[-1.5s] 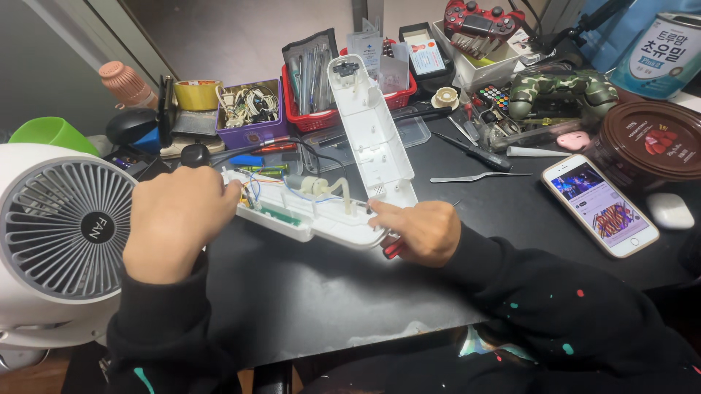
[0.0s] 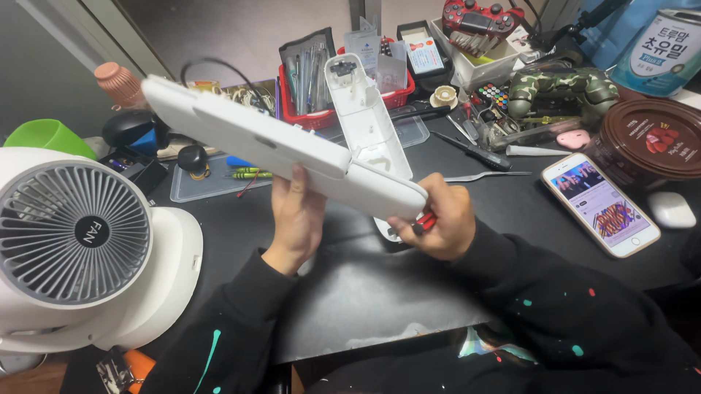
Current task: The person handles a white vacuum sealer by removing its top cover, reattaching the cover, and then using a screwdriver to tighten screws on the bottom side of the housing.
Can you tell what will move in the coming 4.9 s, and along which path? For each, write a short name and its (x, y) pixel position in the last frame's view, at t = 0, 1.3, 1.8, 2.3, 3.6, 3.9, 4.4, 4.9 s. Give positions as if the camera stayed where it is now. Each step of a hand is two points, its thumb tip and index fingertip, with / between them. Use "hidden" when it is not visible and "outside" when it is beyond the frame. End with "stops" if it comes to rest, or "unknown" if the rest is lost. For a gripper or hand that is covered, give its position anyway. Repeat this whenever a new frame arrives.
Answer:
white vacuum sealer body with hinged lid: (287, 148) (292, 127) (296, 131) (260, 121) (312, 158) (339, 210) (361, 252) (350, 242)
white plastic housing cover: (368, 134) (378, 146) (379, 149) (381, 115) (382, 212) (392, 238) (397, 248) (392, 242)
small red-handled screwdriver: (424, 222) (413, 187) (413, 185) (435, 164) (405, 228) (405, 249) (410, 264) (431, 262)
left hand: (296, 165)/(297, 142) (292, 114)/(294, 95) (297, 124)/(303, 85) (247, 123)/(259, 87) (322, 159)/(288, 142) (338, 207)/(308, 187) (357, 250)/(335, 229) (350, 247)/(325, 211)
right hand: (392, 217)/(414, 201) (410, 191)/(410, 148) (415, 194)/(406, 146) (420, 169)/(424, 118) (395, 236)/(396, 219) (407, 257)/(400, 240) (407, 269)/(404, 258) (411, 258)/(405, 235)

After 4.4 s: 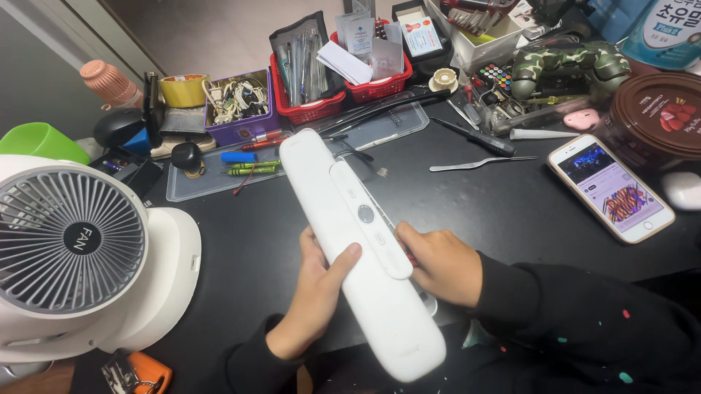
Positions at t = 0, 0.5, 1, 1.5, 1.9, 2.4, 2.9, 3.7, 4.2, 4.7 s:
white vacuum sealer body with hinged lid: (359, 247) (347, 238) (340, 232) (358, 226) stops
white plastic housing cover: (396, 241) (392, 235) (345, 237) stops
small red-handled screwdriver: (411, 257) (434, 255) (430, 312) (444, 292) (443, 283) (439, 286) (440, 288) (441, 288) (447, 223) (443, 210)
left hand: (354, 246)/(332, 224) (346, 244)/(321, 207) (327, 229)/(285, 196) (342, 235)/(297, 191) (368, 257)/(311, 197) (369, 260)/(312, 202) (369, 266)/(313, 205) (362, 254)/(308, 204) (337, 248)/(310, 203) (343, 264)/(412, 230)
right hand: (408, 262)/(404, 251) (411, 251)/(404, 228) (410, 369)/(378, 277) (412, 281)/(396, 268) (421, 274)/(403, 264) (425, 277)/(400, 262) (424, 273)/(403, 266) (443, 275)/(399, 259) (454, 232)/(437, 208) (454, 216)/(440, 199)

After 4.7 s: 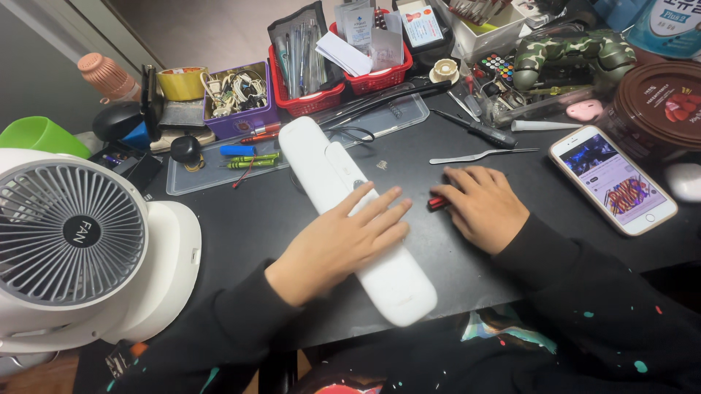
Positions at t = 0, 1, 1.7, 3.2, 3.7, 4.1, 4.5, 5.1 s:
white vacuum sealer body with hinged lid: (356, 218) (353, 217) (355, 209) (379, 128) (383, 138) (375, 167) (371, 182) (368, 196)
small red-handled screwdriver: (439, 202) (456, 191) stops
left hand: (341, 257)/(409, 223) (371, 277)/(371, 199) (369, 248)/(318, 175) (390, 189)/(295, 126) (370, 177)/(281, 111) (335, 168)/(322, 126) (335, 188)/(323, 147) (329, 199)/(316, 164)
right hand: (452, 209)/(439, 192) (392, 324)/(394, 264) (436, 291)/(419, 262) (446, 224)/(450, 174) (469, 211)/(468, 161) (463, 216)/(456, 168) (453, 230)/(440, 186) (445, 248)/(421, 198)

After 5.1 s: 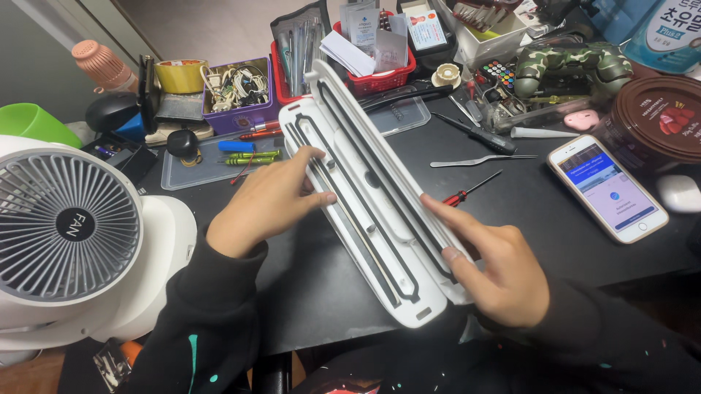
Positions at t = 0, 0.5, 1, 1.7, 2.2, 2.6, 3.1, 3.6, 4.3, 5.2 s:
left hand: (333, 199)/(320, 164) (334, 214)/(317, 180) (334, 216)/(314, 186) (336, 207)/(322, 165) (334, 206)/(310, 167) (341, 210)/(316, 168) stops
right hand: (450, 252)/(427, 200) (444, 256)/(419, 205) (427, 279)/(405, 206) (427, 275)/(407, 204) (420, 281)/(406, 205) (431, 277)/(408, 201) (434, 287)/(418, 198) (654, 154)/(625, 155) (627, 170)/(616, 172) (642, 165)/(612, 164)

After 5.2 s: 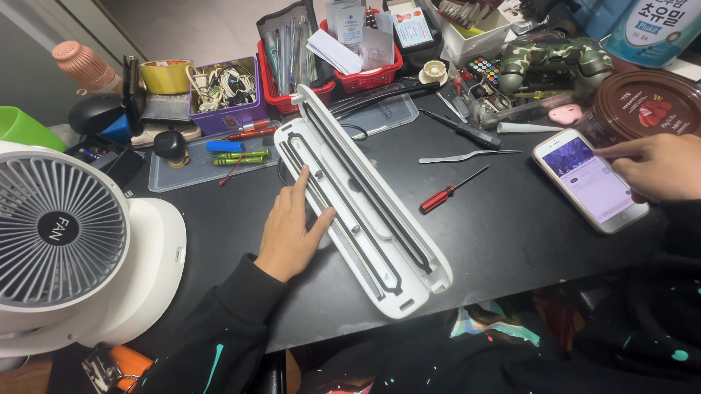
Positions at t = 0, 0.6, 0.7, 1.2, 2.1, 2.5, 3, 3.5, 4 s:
left hand: (331, 209)/(306, 167) (330, 209)/(305, 167) (330, 209)/(305, 167) (330, 209)/(305, 167) (330, 209)/(305, 168) (330, 208)/(286, 167) (332, 214)/(268, 175) (333, 215)/(276, 178) (319, 213)/(283, 179)
right hand: (625, 157)/(596, 157) (626, 156)/(601, 150) (626, 156)/(602, 149) (627, 157)/(601, 148) (576, 190)/(554, 149) (474, 299)/(447, 207) (410, 302)/(410, 197) (395, 309)/(375, 241) (392, 326)/(372, 248)

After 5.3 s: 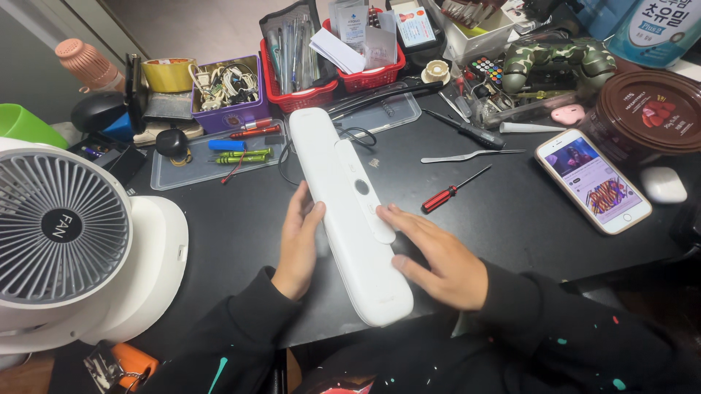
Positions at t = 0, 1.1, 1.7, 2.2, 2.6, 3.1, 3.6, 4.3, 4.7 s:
white vacuum sealer body with hinged lid: (350, 213) (355, 212) (372, 202) (367, 211) (362, 224) (330, 201) (350, 175) (362, 167) (358, 163)
left hand: (322, 202)/(305, 183) (339, 215)/(311, 179) (339, 215)/(326, 186) (329, 207)/(300, 182) (329, 215)/(303, 179) (297, 201)/(280, 166) (340, 216)/(286, 156) (376, 262)/(313, 180) (378, 268)/(311, 181)
right hand: (397, 260)/(381, 212) (392, 301)/(391, 230) (447, 255)/(426, 227) (472, 273)/(415, 204) (405, 227)/(385, 205) (359, 199)/(348, 170) (367, 161)/(348, 153) (383, 185)/(371, 171) (374, 167)/(362, 147)

